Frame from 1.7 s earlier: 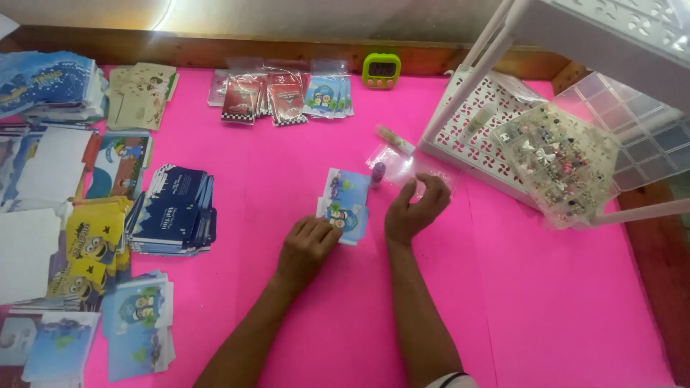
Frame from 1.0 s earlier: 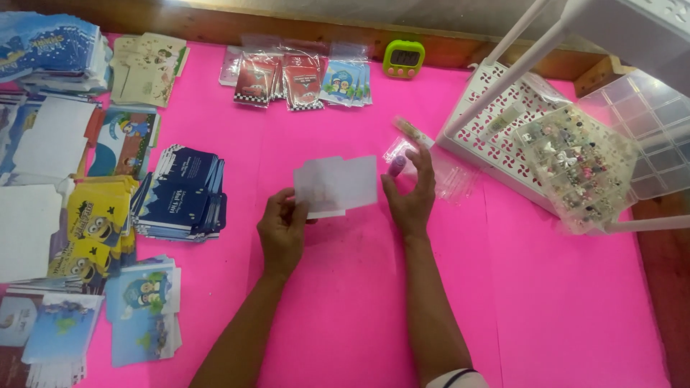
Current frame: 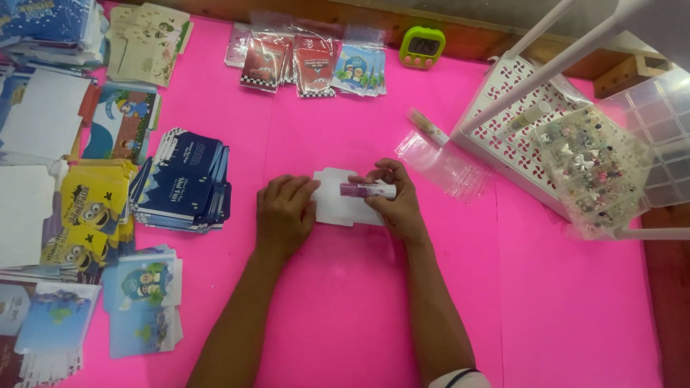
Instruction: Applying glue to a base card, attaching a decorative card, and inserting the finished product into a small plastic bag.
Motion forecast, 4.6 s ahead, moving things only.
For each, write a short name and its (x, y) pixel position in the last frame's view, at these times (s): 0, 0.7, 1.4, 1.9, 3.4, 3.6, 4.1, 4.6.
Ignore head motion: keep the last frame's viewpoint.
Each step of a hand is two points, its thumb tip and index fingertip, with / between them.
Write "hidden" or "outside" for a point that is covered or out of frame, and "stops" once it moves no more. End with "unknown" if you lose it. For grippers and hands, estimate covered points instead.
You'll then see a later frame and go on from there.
purple glue stick: (368, 190) (342, 202) (336, 218) (351, 222) (328, 204) (329, 197) (336, 180) (368, 160)
left hand: (309, 201)/(316, 183) (317, 206)/(323, 184) (318, 205)/(324, 189) (317, 202)/(324, 189) (315, 221)/(305, 164) (326, 219)/(308, 163) (332, 224)/(315, 166) (339, 216)/(320, 168)
right hand: (362, 200)/(376, 163) (332, 221)/(338, 193) (334, 230)/(326, 219) (348, 234)/(337, 223) (317, 211)/(315, 196) (318, 202)/(319, 188) (322, 186)/(330, 169) (362, 171)/(377, 160)

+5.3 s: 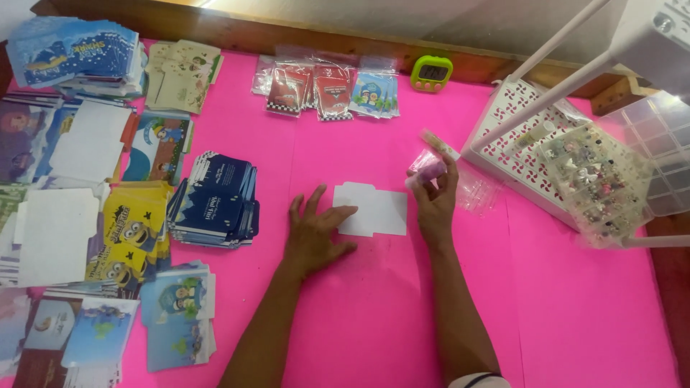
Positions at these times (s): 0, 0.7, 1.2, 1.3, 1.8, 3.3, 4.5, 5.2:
light blue cartoon envelope card: (370, 210) (370, 213) (362, 212) (361, 211) (362, 213) (353, 233) (368, 236) (368, 237)
left hand: (361, 246)/(355, 208) (332, 205)/(325, 181) (316, 204)/(320, 178) (317, 203)/(321, 179) (323, 208)/(325, 184) (326, 206)/(330, 201) (342, 227)/(340, 195) (338, 247)/(342, 223)
right hand: (411, 182)/(445, 155) (422, 186)/(445, 169) (364, 200)/(357, 180) (368, 199)/(360, 179) (356, 202)/(357, 189) (360, 202)/(347, 192) (358, 204)/(358, 200) (359, 201)/(362, 201)

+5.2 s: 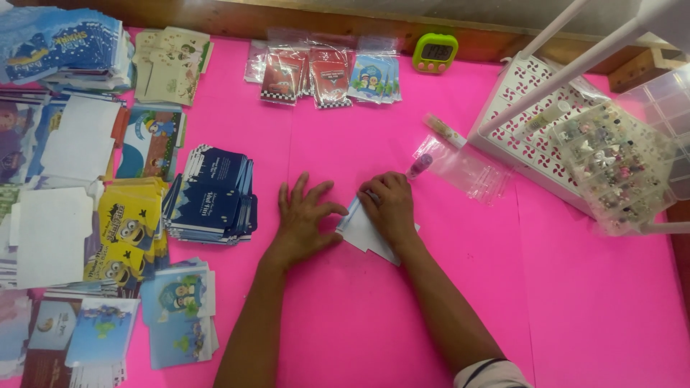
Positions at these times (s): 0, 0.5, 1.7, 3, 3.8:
light blue cartoon envelope card: (370, 228) (374, 231) (377, 239) (361, 205) (355, 205)
left hand: (340, 240)/(343, 215) (345, 228)/(339, 219) (343, 214)/(337, 209) (352, 223)/(336, 211) (343, 209)/(328, 181)
right hand: (360, 192)/(364, 191) (345, 207)/(359, 195) (363, 217)/(364, 205) (363, 194)/(365, 187) (358, 209)/(360, 179)

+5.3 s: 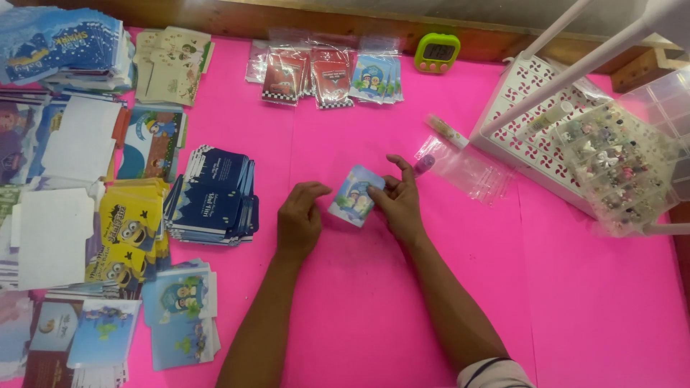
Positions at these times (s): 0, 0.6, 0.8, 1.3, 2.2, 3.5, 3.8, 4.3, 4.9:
light blue cartoon envelope card: (357, 196) (351, 207) (350, 210) (353, 204) (350, 184) (349, 174) (346, 178) (344, 174) (339, 173)
small clear plastic bag: hidden hidden hidden hidden hidden (467, 167) (460, 167) (366, 207) (355, 219)
small clear plastic bag: hidden hidden hidden hidden hidden hidden hidden (371, 169) (357, 172)
left hand: (313, 201)/(330, 190) (331, 199)/(333, 186) (333, 199)/(335, 202) (340, 205)/(334, 192) (334, 198)/(331, 182) (336, 184)/(327, 163) (332, 187)/(334, 171) (329, 186)/(346, 187) (335, 182)/(335, 192)
right hand: (369, 191)/(389, 158) (359, 195)/(357, 187) (356, 197)/(354, 192) (363, 191)/(361, 187) (359, 195)/(359, 178) (459, 168)/(464, 167) (463, 173)/(464, 170) (382, 195)/(374, 193) (381, 201)/(382, 172)

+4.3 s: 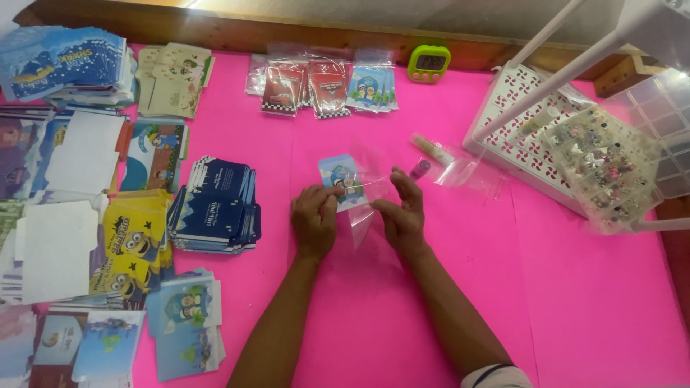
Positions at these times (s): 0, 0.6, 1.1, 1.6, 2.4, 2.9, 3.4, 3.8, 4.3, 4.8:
light blue cartoon envelope card: (342, 181) (337, 180) (341, 188) (341, 189) (329, 172) (328, 188) (336, 182) (334, 182) (336, 181) (345, 190)
small clear plastic bag: (364, 213) (354, 226) (363, 235) (359, 233) (371, 236) (376, 241) (369, 242) (373, 235) (373, 233) (374, 248)
small clear plastic bag: (369, 176) (355, 179) (352, 187) (355, 187) (349, 174) (330, 175) (324, 170) (315, 145) stops
left hand: (327, 194)/(344, 194) (333, 190)/(333, 199) (342, 196)/(338, 200) (327, 193)/(336, 197) (324, 199)/(285, 170) (319, 202)/(316, 187) (328, 197)/(305, 169) (326, 194)/(304, 171) (329, 191)/(305, 167) (334, 198)/(316, 174)
right hand: (380, 201)/(371, 200) (379, 206)/(378, 179) (378, 204)/(363, 202) (362, 214)/(359, 206) (355, 217)/(358, 198) (367, 229)/(365, 208) (357, 225)/(360, 217) (359, 215)/(356, 209) (358, 214)/(358, 208) (354, 217)/(353, 213)

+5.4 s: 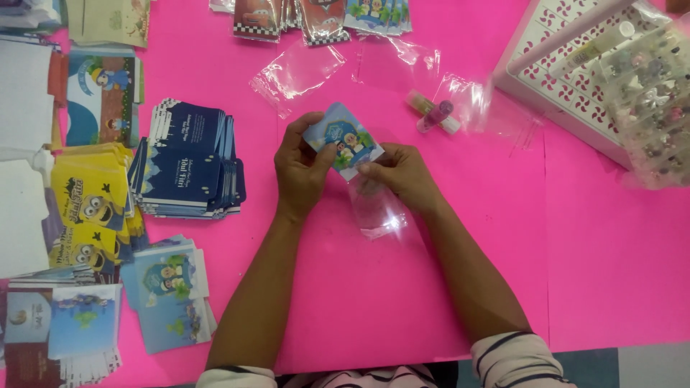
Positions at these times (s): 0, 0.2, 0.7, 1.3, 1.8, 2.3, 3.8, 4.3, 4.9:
light blue cartoon envelope card: (343, 141) (349, 145) (345, 147) (341, 134) (346, 141) (356, 152) (372, 180) (372, 183) (376, 194)
small clear plastic bag: (377, 205) (380, 203) (375, 208) (374, 203) (376, 195) (377, 192) (373, 182) (374, 185) (376, 191)
left hand: (330, 146)/(318, 117) (338, 150)/(329, 120) (334, 150)/(325, 117) (328, 143)/(311, 112) (333, 147)/(320, 118) (336, 148)/(341, 128) (359, 158)/(355, 133) (361, 164)/(363, 156) (366, 170)/(364, 164)
right hand: (350, 171)/(353, 165) (350, 173)/(357, 167) (356, 171)/(369, 169) (363, 180)/(360, 144) (370, 168)/(371, 138) (370, 165)/(372, 137) (381, 143)/(377, 141) (384, 141)/(380, 141) (379, 141)/(375, 144)

